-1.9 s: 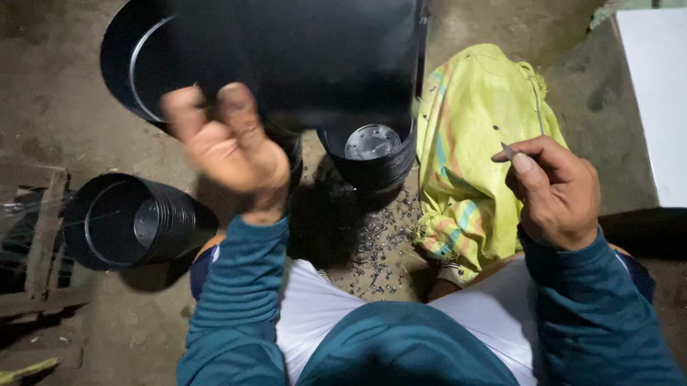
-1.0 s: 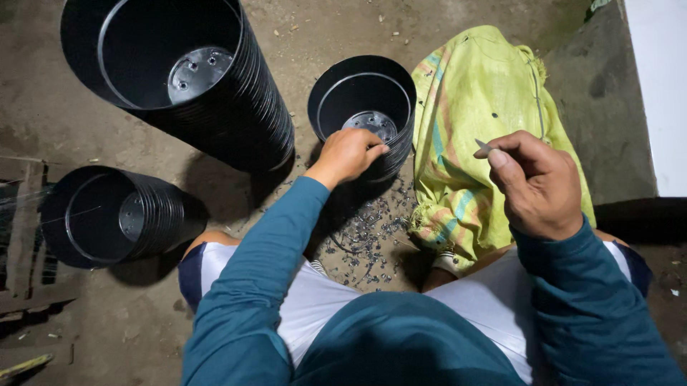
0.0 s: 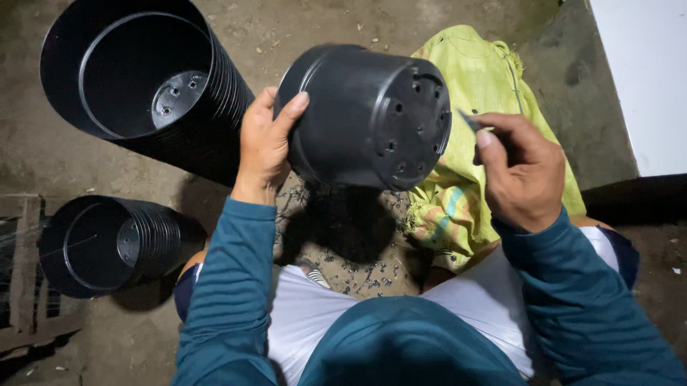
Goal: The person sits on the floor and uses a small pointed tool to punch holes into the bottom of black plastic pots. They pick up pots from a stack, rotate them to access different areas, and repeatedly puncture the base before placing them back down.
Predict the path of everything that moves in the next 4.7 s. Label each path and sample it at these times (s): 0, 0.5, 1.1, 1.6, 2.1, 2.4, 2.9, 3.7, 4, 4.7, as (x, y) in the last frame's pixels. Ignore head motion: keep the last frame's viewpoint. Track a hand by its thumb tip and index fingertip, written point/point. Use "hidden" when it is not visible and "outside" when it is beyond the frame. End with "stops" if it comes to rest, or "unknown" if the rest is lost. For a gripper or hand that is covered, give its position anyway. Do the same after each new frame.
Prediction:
small pointed blade: (471, 122) (476, 116) (466, 114) (475, 117) (471, 117) (466, 122) (468, 119) (449, 125) (473, 116) (465, 123)
black plastic pot: (360, 118) (369, 131) (370, 121) (39, 91) (121, 68) (121, 68) (121, 68) (121, 68) (121, 68) hidden
black plastic pot: hidden hidden hidden (331, 119) (340, 111) (342, 112) (326, 80) (363, 115) (361, 113) (149, 53)
left hand: (303, 97)/(299, 90) (302, 104)/(309, 100) (293, 96)/(297, 87) (156, 80)/(121, 62) (379, 155)/(365, 136) (369, 155)/(361, 158) (352, 115)/(348, 117) (281, 95)/(303, 90) (277, 97)/(301, 95) (197, 113)/(183, 105)
right hand: (483, 134)/(475, 119) (487, 127)/(487, 111) (485, 124)/(482, 112) (491, 127)/(488, 119) (484, 125)/(480, 118) (479, 131)/(478, 120) (483, 126)/(483, 118) (465, 136)/(465, 126) (485, 127)/(485, 112) (479, 131)/(479, 123)

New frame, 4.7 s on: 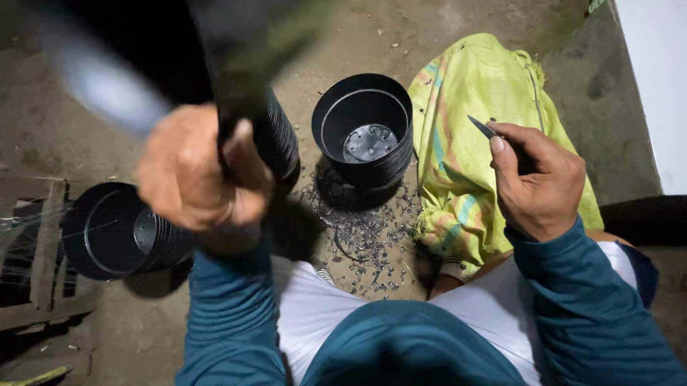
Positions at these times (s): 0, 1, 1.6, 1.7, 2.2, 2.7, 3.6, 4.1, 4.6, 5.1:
small pointed blade: (483, 129) (472, 131) (480, 127) (481, 128) (458, 133) (445, 144) (445, 153) (443, 150) (441, 150) (474, 128)
black plastic pot: (182, 48) (161, 48) stops
black plastic pot: (362, 119) (359, 115) (371, 113) (374, 114) (382, 129) (384, 142) (377, 122) (371, 129) (374, 127) (367, 132)
left hand: (225, 106)/(212, 98) (384, 151)/(379, 154) (311, 89)/(315, 82) (312, 99)/(320, 84) (321, 113)/(325, 101) (337, 122)/(338, 101) (334, 123)/(327, 98) (331, 124)/(324, 97) (319, 118)/(319, 92) (295, 112)/(311, 89)
right hand: (497, 137)/(497, 129) (485, 140)/(483, 127) (495, 139)/(494, 122) (494, 140)/(494, 122) (477, 152)/(474, 132) (472, 162)/(451, 139) (461, 161)/(449, 161) (463, 175)/(445, 151) (459, 162)/(458, 152) (491, 141)/(494, 131)

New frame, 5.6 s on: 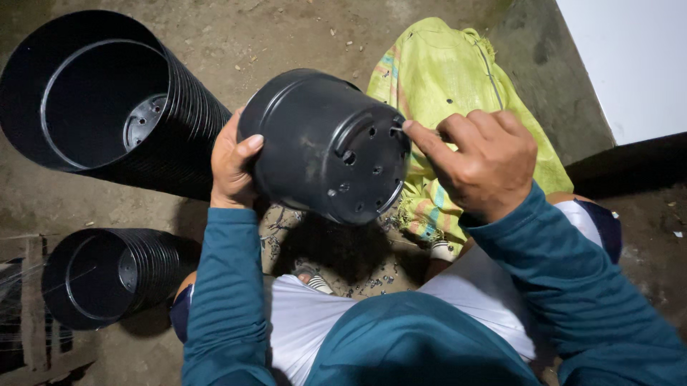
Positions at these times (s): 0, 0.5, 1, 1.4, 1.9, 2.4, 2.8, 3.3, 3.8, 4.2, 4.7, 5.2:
small pointed blade: (401, 129) (410, 154) (402, 147) (400, 148) (404, 162) (441, 139) (444, 141) (406, 119) (406, 127) (412, 153) (405, 148) (405, 147)
black plastic pot: (323, 146) (323, 141) (342, 141) (336, 147) (333, 114) (328, 93) (347, 123) (339, 128) (333, 140) (336, 137) (350, 130) (336, 117)
left hand: (256, 138)/(265, 106) (260, 143)/(258, 107) (279, 142)/(298, 128) (295, 141)/(301, 120) (297, 143)/(291, 120) (289, 145)/(286, 117) (287, 145)/(296, 121) (275, 139)/(288, 121) (281, 147)/(291, 128) (285, 151)/(291, 132) (283, 146)/(305, 127) (299, 139)/(302, 124)
right hand: (435, 146)/(411, 127) (423, 149)/(403, 165) (415, 154)/(410, 142) (426, 159)/(414, 141) (415, 160)/(397, 178) (425, 156)/(426, 138) (416, 147)/(415, 149) (424, 130)/(427, 120) (423, 142)/(418, 126) (428, 153)/(415, 161) (417, 153)/(414, 145) (417, 153)/(415, 145)

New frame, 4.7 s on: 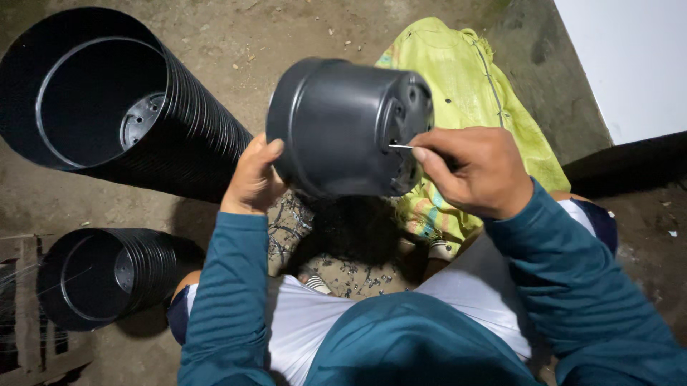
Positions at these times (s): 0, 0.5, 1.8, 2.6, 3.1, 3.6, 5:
small pointed blade: (404, 147) (404, 146) (407, 163) (425, 118) (408, 111) (414, 132) hidden
black plastic pot: (349, 129) (335, 116) (326, 85) (332, 107) (343, 122) (328, 130) (331, 125)
left hand: (282, 145)/(303, 126) (298, 138)/(301, 123) (302, 140)/(295, 123) (269, 134)/(280, 115) (287, 139)/(294, 123) (281, 145)/(284, 130) (262, 131)/(275, 113)
right hand: (416, 151)/(413, 144) (416, 152)/(414, 144) (413, 152)/(396, 175) (424, 134)/(425, 113) (432, 125)/(419, 103) (434, 140)/(427, 132) (452, 113)/(450, 92)

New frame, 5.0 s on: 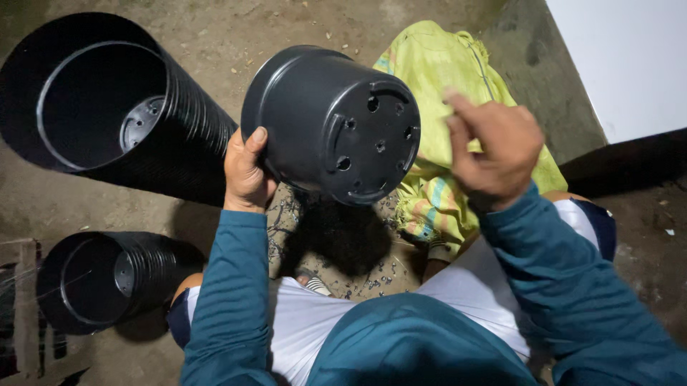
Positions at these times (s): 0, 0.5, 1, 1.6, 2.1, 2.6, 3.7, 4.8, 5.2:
small pointed blade: hidden (465, 84) (425, 108) (420, 114) (441, 97) (417, 117) (428, 144) (405, 155) (403, 143)
black plastic pot: (330, 124) (211, 82) (27, 109) (81, 92) stops
black plastic pot: hidden (314, 146) (314, 146) (311, 126) (295, 98) (341, 141) (345, 97) (316, 95) (325, 86)
left hand: (262, 132)/(274, 114) (273, 158)/(248, 138) (166, 106)/(89, 59) (343, 160)/(340, 160) (270, 101)/(261, 106) (282, 118)/(286, 120) (300, 142)/(287, 117) (296, 140)/(284, 116) (290, 141)/(284, 108)
right hand: (449, 112)/(447, 91) (475, 101)/(472, 88) (436, 117)/(435, 107) (431, 124)/(432, 115) (455, 110)/(451, 98) (432, 126)/(429, 112) (439, 138)/(417, 150) (418, 157)/(402, 161) (427, 150)/(409, 171)

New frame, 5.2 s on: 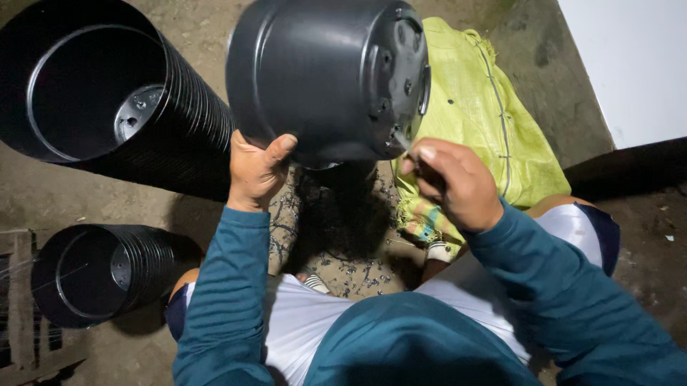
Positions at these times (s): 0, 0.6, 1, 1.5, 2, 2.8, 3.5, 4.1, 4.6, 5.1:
small pointed blade: (404, 142) (431, 144) (409, 148) (421, 111) (413, 117) (413, 149) (404, 157) (412, 146) (439, 172) (398, 133)
black plastic pot: (326, 81) (338, 105) (338, 118) (344, 128) (337, 139) (349, 116) (335, 110) (339, 108) (345, 129) (354, 139)
left hand: (289, 138)/(284, 104) (295, 145)/(298, 121) (276, 132)/(290, 114) (276, 135)/(290, 118) (280, 140)/(292, 117) (273, 179)/(302, 141) (300, 140)/(297, 122) (301, 139)/(299, 121) (280, 137)/(295, 121) (299, 139)/(307, 126)
right hand: (428, 150)/(409, 170) (415, 159)/(413, 161) (413, 171)/(418, 126) (442, 123)/(441, 111) (437, 128)/(427, 114) (434, 150)/(422, 153) (412, 158)/(404, 174) (393, 168)/(403, 138) (418, 189)/(422, 182) (434, 151)/(410, 125)

